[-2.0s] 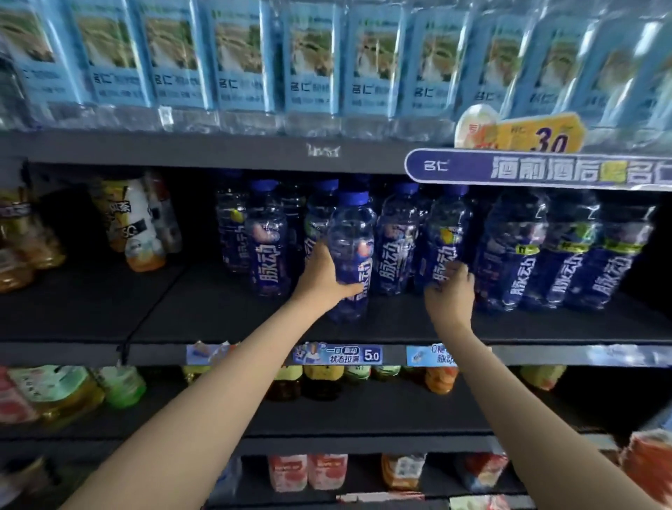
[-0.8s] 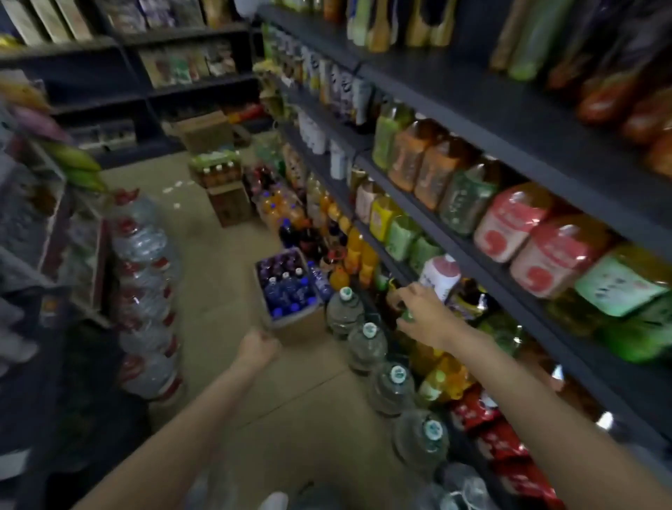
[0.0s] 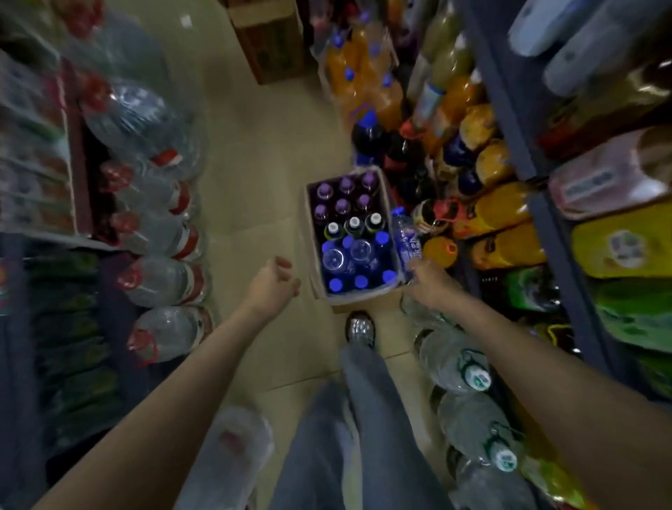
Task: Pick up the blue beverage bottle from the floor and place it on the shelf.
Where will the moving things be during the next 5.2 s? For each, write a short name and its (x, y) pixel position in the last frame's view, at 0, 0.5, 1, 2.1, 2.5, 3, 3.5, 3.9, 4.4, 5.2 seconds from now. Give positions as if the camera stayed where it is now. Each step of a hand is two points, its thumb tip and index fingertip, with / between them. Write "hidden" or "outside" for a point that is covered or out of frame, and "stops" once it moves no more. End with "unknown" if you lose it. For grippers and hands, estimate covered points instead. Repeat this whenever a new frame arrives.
blue drink bottle with peach label: (362, 252) (360, 251) (336, 203) (433, 200) hidden hidden hidden hidden hidden hidden
blue drink bottle with lime label: (334, 260) (334, 260) hidden (526, 260) hidden hidden hidden hidden hidden hidden
left hand: (290, 281)/(288, 269) (314, 262)/(319, 254) (321, 195)/(346, 210) (447, 193)/(455, 205) unknown
right hand: (401, 289)/(404, 276) (366, 264)/(353, 238) (331, 224)/(357, 192) (567, 319)/(505, 261) unknown

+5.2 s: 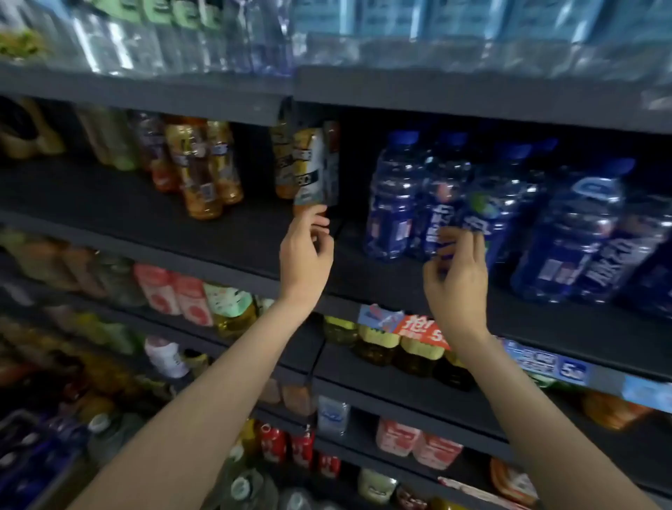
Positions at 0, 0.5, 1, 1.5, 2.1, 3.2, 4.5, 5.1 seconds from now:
blue drink bottle with peach label: hidden hidden (17, 487) (17, 487) (17, 487) outside (266, 284) (423, 240)
blue drink bottle with lime label: hidden (70, 433) (70, 433) (70, 433) (56, 434) outside (189, 493) (506, 288)
left hand: (324, 234)/(323, 207) outside outside outside outside outside (169, 357)/(185, 240) (415, 269)/(404, 220)
right hand: (437, 257)/(439, 234) (59, 385)/(65, 357) outside (6, 437)/(25, 420) (45, 448)/(63, 422) outside (242, 390)/outside (550, 213)/(617, 230)

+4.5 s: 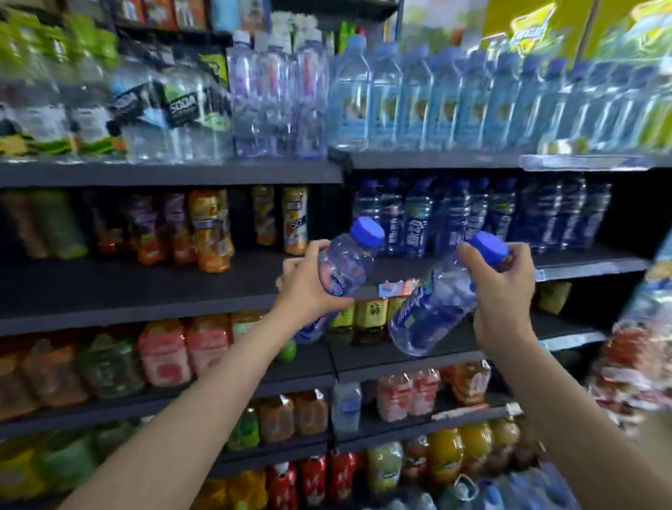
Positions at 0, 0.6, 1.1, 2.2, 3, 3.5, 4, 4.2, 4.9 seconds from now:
blue drink bottle with peach label: (336, 280) (391, 239) (387, 232) (390, 225) hidden hidden hidden hidden hidden
blue drink bottle with lime label: (443, 298) (466, 229) (442, 224) (429, 216) hidden hidden hidden hidden hidden
left hand: (357, 301)/(332, 244) (412, 246)/(393, 224) (413, 234)/(383, 217) (405, 247)/(382, 221) outside outside outside outside outside
right hand: (459, 242)/(488, 254) (471, 197)/(491, 197) (433, 201)/(449, 189) (426, 230)/(444, 202) (132, 466)/(125, 438) outside outside outside outside

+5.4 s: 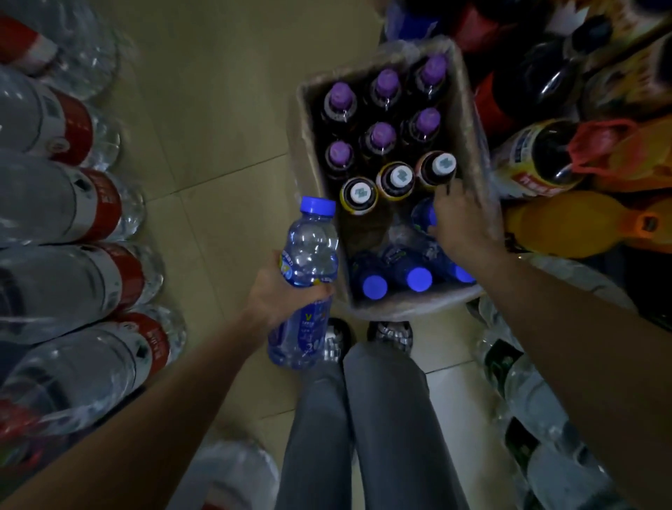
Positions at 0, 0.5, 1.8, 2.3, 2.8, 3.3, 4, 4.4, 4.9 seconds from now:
blue drink bottle with yellow fruit label: (306, 284) (484, 181) hidden hidden hidden hidden hidden hidden hidden

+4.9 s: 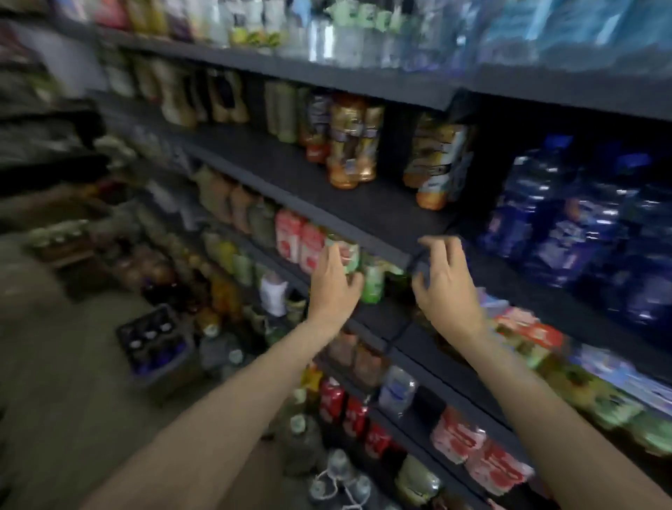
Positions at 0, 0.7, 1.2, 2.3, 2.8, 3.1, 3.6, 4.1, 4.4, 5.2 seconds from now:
blue drink bottle with cartoon label: hidden (140, 368) (140, 368) (120, 327) (98, 355) (87, 299) (43, 162) (161, 136) (336, 216) (513, 209)
blue drink bottle with lime cartoon label: hidden (160, 360) (160, 360) (160, 360) (154, 360) (122, 306) (61, 155) (186, 160) (375, 266) (614, 239)
left hand: (355, 268)/(345, 247) outside (55, 325)/(56, 323) (126, 336)/(127, 330) (106, 353)/(104, 353) (102, 302)/(99, 298) (66, 168)/(68, 164) (181, 146)/(183, 134) (347, 249)/(359, 208) (531, 236)/(522, 207)
right hand: (423, 275)/(421, 244) (115, 305)/(123, 295) (125, 319)/(134, 317) (120, 308)/(123, 308) (157, 360)/(154, 353) (126, 306)/(130, 297) (70, 142)/(81, 131) (206, 83)/(210, 87) (414, 179)/(445, 189) (634, 182)/outside

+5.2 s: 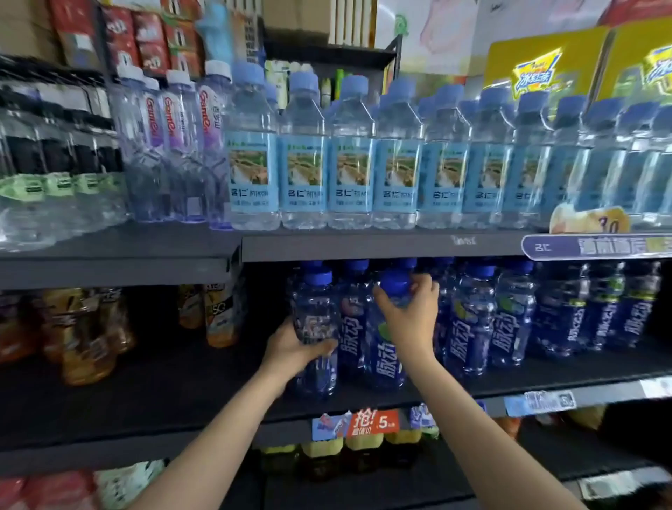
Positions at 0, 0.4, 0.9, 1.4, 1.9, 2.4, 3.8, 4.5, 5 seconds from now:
blue drink bottle with cartoon label: (316, 333) (324, 322) (325, 319) (328, 320) hidden hidden hidden hidden hidden
blue drink bottle with lime cartoon label: (391, 330) (389, 326) (384, 313) (394, 323) hidden hidden hidden hidden hidden
blue drink bottle with lime cartoon label: outside outside outside outside outside outside outside outside (318, 355)
left hand: (338, 346)/(315, 320) (352, 326)/(317, 313) (341, 322)/(298, 316) (235, 420)/(212, 398) unknown
right hand: (377, 286)/(402, 277) (371, 351)/(413, 314) (365, 345)/(400, 323) (316, 358)/(323, 330) outside outside outside outside (261, 434)/(305, 370)

